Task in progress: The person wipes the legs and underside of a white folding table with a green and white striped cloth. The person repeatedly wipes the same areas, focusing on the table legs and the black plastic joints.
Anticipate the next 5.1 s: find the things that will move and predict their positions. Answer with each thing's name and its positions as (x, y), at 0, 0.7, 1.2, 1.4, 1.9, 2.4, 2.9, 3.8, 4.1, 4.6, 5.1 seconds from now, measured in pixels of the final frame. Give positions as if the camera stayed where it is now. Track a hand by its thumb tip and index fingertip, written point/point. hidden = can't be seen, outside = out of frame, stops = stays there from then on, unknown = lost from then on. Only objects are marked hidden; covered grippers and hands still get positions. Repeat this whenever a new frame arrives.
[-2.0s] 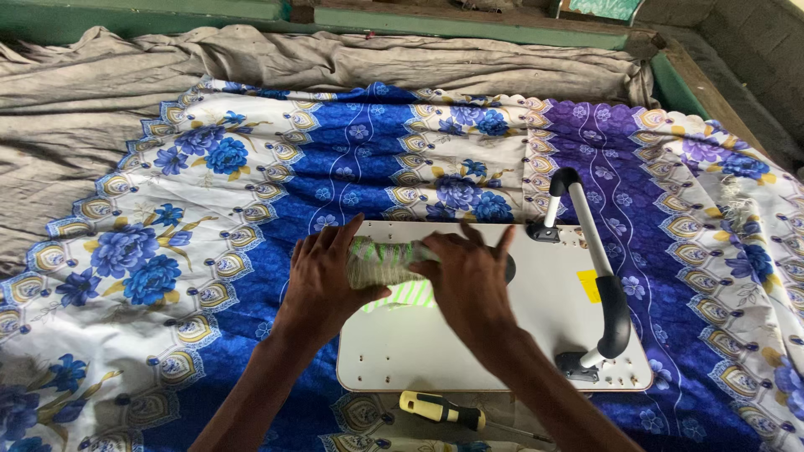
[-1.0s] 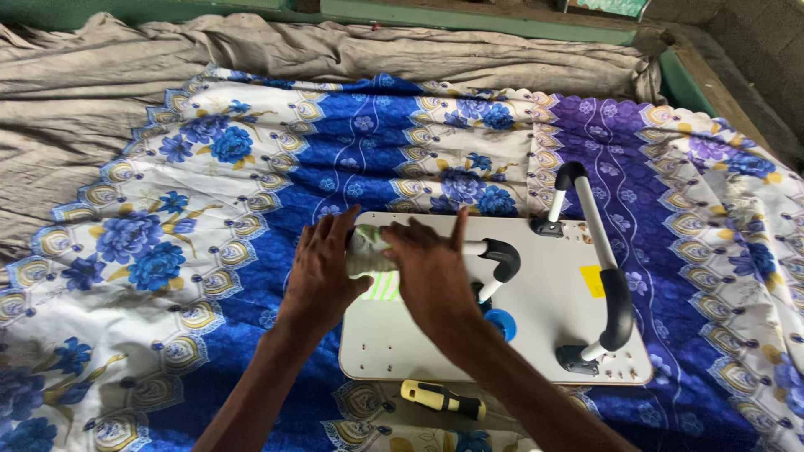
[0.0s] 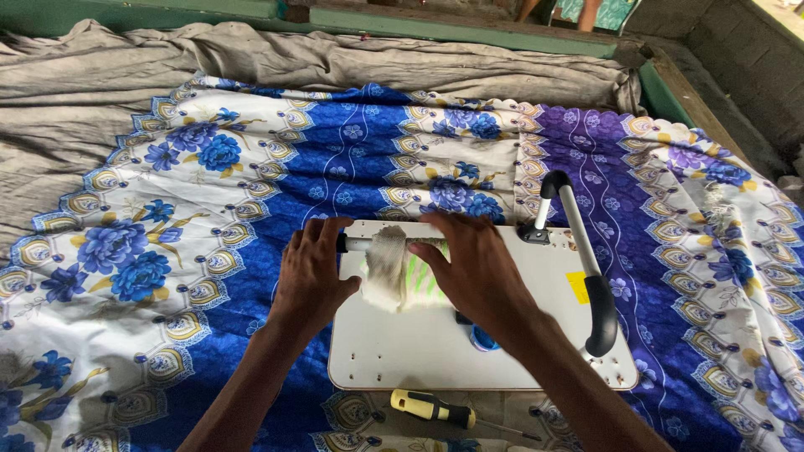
green and white striped cloth: (400, 270) (375, 261) (396, 263) (412, 270) (377, 258) (364, 252) (436, 277) (397, 269) (409, 266) (413, 279) (456, 279)
detached white and black table leg: (421, 245) (397, 244) (403, 244) (399, 242) (410, 243) (443, 243) (387, 241) (406, 251) (402, 249) (406, 258) (373, 259)
left hand: (354, 282)/(345, 221) (355, 277)/(347, 219) (350, 269)/(348, 218) (348, 269)/(347, 218) (350, 266)/(347, 217) (353, 266)/(349, 216) (352, 263)/(347, 214) (367, 269)/(361, 217) (394, 261)/(391, 242) (401, 270)/(404, 242) (440, 278)/(432, 265)
right hand: (408, 249)/(421, 223) (385, 253)/(401, 254) (421, 261)/(416, 246) (427, 263)/(437, 247) (408, 251)/(392, 235) (381, 254)/(377, 247) (444, 263)/(447, 248) (455, 276)/(470, 269) (461, 274)/(466, 265) (470, 274)/(472, 260) (473, 272)/(464, 261)

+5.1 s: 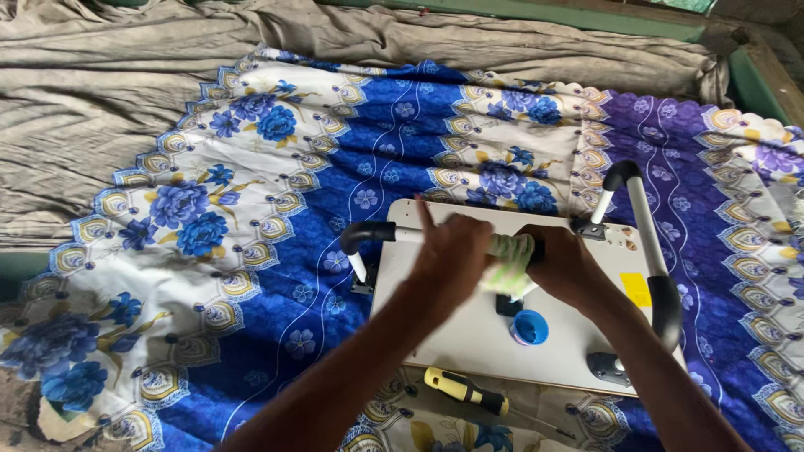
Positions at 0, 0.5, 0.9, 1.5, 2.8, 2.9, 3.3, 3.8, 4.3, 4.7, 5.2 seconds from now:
green and white striped cloth: (505, 264) (445, 262) (503, 267) (526, 256) (339, 283) (332, 262) (389, 255) (394, 258) (393, 252) (392, 254) (389, 263)
detached white and black table leg: (421, 236) (451, 241) (428, 235) (439, 235) (460, 236) (457, 236) (459, 228) (458, 222) (453, 222) (457, 225) (452, 220)
left hand: (489, 261)/(482, 247) (410, 249)/(424, 237) (458, 256)/(491, 217) (492, 249)/(499, 246) (319, 274)/(327, 271) (328, 263)/(339, 258) (376, 268)/(370, 250) (377, 243)/(359, 237) (377, 233)/(363, 231) (375, 248)/(364, 240) (369, 252)/(361, 257)
right hand: (523, 260)/(514, 248) (511, 257)/(514, 247) (527, 257)/(516, 242) (521, 254)/(522, 242) (525, 255)/(526, 245) (524, 255)/(525, 244) (523, 254)/(519, 245) (526, 249)/(516, 236) (523, 253)/(514, 237) (519, 253)/(519, 242) (464, 243)/(477, 227)

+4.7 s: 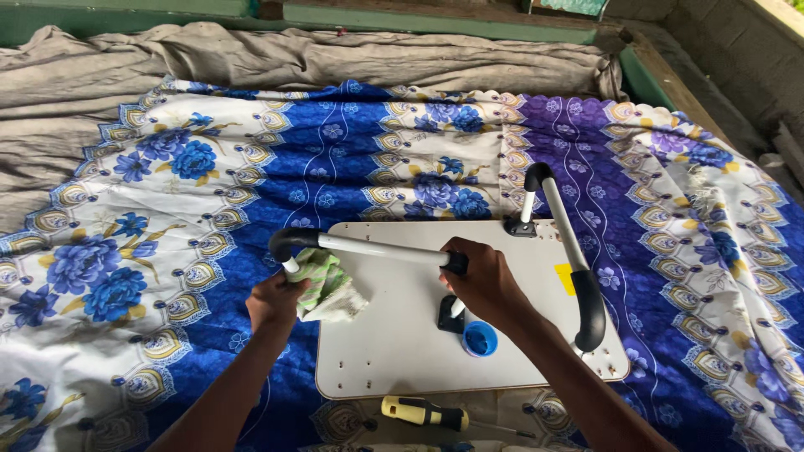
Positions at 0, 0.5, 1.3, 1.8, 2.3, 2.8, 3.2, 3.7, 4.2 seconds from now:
green and white striped cloth: (327, 285) (323, 296) (365, 264) (365, 276) (361, 268) (351, 291) (370, 290) (380, 310) (337, 306)
detached white and black table leg: (379, 250) (371, 248) (487, 175) (439, 209) (510, 241) (500, 247) (499, 251) (497, 245) (499, 234)
left hand: (307, 282)/(294, 275) (300, 288)/(292, 294) (399, 288)/(395, 278) (368, 284)/(354, 280) (340, 263)/(364, 258) (321, 273)/(343, 253) (349, 279)/(372, 276) (374, 294)/(392, 305) (288, 305)/(310, 310)
right hand: (443, 269)/(442, 258) (386, 269)/(398, 250) (466, 188)/(462, 224) (425, 235)/(418, 261) (494, 240)/(480, 274) (486, 250)/(467, 283) (484, 250)/(466, 279) (480, 245)/(465, 279) (486, 244)/(462, 280)

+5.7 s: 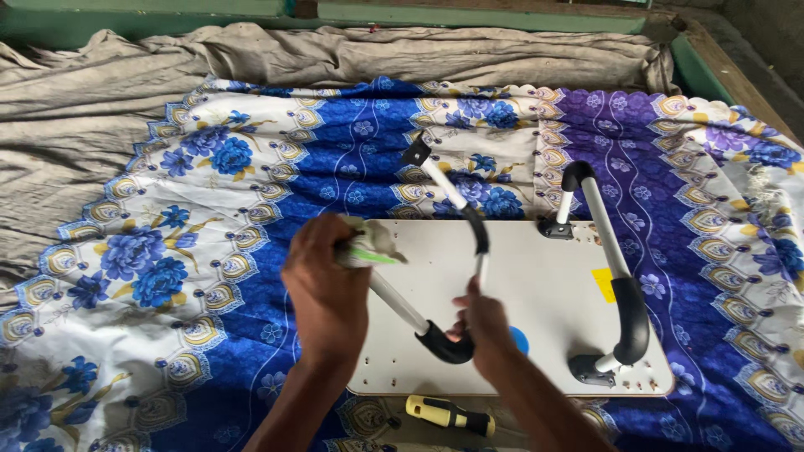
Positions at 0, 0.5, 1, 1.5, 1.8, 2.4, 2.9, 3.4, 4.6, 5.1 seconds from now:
green and white striped cloth: (368, 244) (416, 292) (412, 351) (418, 360) (456, 361) (489, 358) (476, 353) (472, 350) (481, 371) (481, 359)
detached white and black table leg: (480, 276) (447, 283) (455, 310) (453, 305) (460, 298) (453, 281) (443, 282) (440, 283) (450, 282) (452, 293)
left hand: (367, 247)/(353, 240) (404, 302)/(404, 276) (406, 382)/(400, 339) (397, 347)/(380, 307) (440, 340)/(433, 342) (483, 335)/(458, 340) (472, 328)/(466, 325) (467, 311)/(449, 327) (476, 301)/(462, 336) (479, 367)/(495, 345)
right hand: (475, 281)/(454, 307) (421, 325)/(435, 311) (390, 375)/(389, 363) (399, 375)/(400, 359) (421, 375)/(426, 358) (434, 374)/(438, 339) (508, 334)/(520, 324) (492, 321)/(503, 335) (487, 359)/(490, 342) (515, 312)/(516, 337)

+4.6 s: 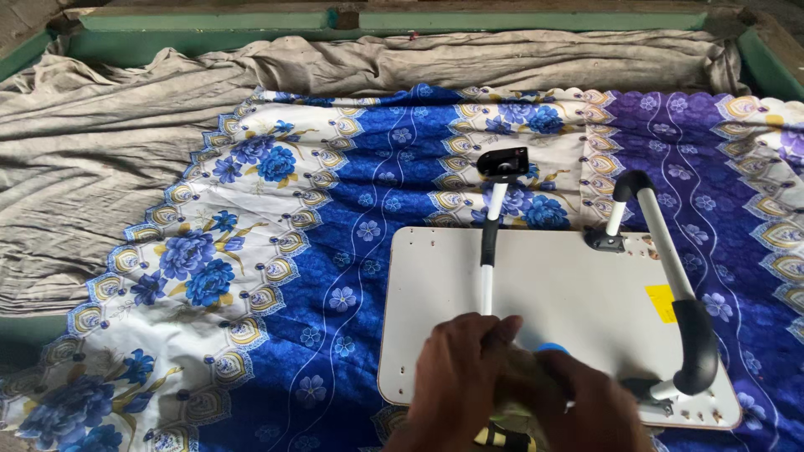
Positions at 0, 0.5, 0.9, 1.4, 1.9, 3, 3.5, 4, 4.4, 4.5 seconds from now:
green and white striped cloth: (518, 389) (518, 377) (496, 357) (471, 346) (473, 324) (520, 351) (551, 360) (563, 361) (639, 350) (649, 341)
detached white and black table leg: (486, 295) (488, 308) (486, 292) (486, 288) (483, 272) (487, 277) (485, 275) (491, 277) stops
left hand: (513, 317)/(498, 352) (516, 386)/(533, 364) (496, 328)/(483, 348) (446, 318)/(438, 347) (473, 331)/(457, 332) (486, 351)/(495, 322) (529, 356)/(526, 325) (542, 357)/(517, 315) (547, 349)/(534, 315) (544, 353)/(530, 314)
right hand: (523, 376)/(526, 358) (554, 329)/(554, 355) (544, 306)/(514, 341) (486, 370)/(499, 332) (472, 357)/(478, 355) (477, 367)/(475, 342) (526, 384)/(514, 374) (609, 344)/(571, 330) (699, 327)/(652, 290) (719, 320)/(667, 287)

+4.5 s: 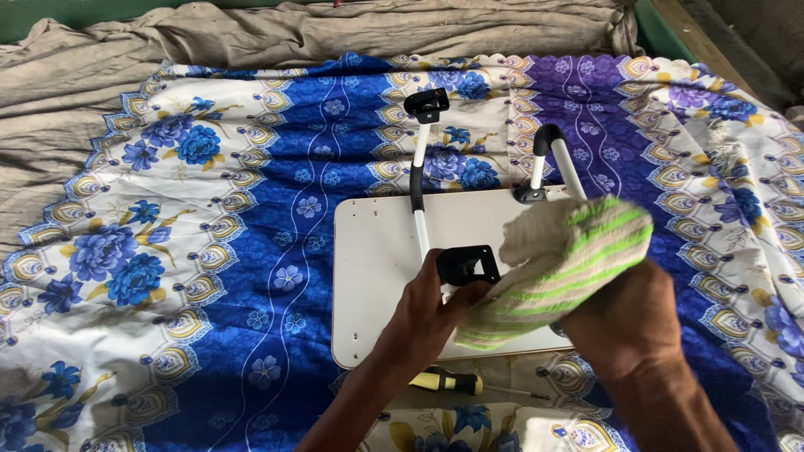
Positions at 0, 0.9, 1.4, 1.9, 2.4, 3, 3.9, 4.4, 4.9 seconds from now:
green and white striped cloth: (559, 270) (448, 261) (488, 246) (432, 260) (425, 275) (413, 281) (413, 292) (497, 243) (406, 300)
detached white and black table leg: (422, 234) (438, 220) (430, 241) (464, 229) (461, 241) (472, 228) (455, 237) (444, 245) (430, 234)
left hand: (473, 293)/(460, 261) (469, 304)/(468, 289) (482, 310)/(474, 295) (451, 296)/(450, 289) (465, 311)/(477, 289) (445, 306)/(441, 306) (436, 304)/(436, 294) (442, 300)/(438, 283) (436, 303)/(426, 277)
right hand: (610, 243)/(571, 221) (462, 232)/(477, 261) (479, 252)/(481, 246) (442, 241)/(454, 260) (455, 273)/(466, 269) (426, 287)/(439, 271) (431, 302)/(443, 286) (521, 220)/(505, 260) (442, 304)/(421, 274)

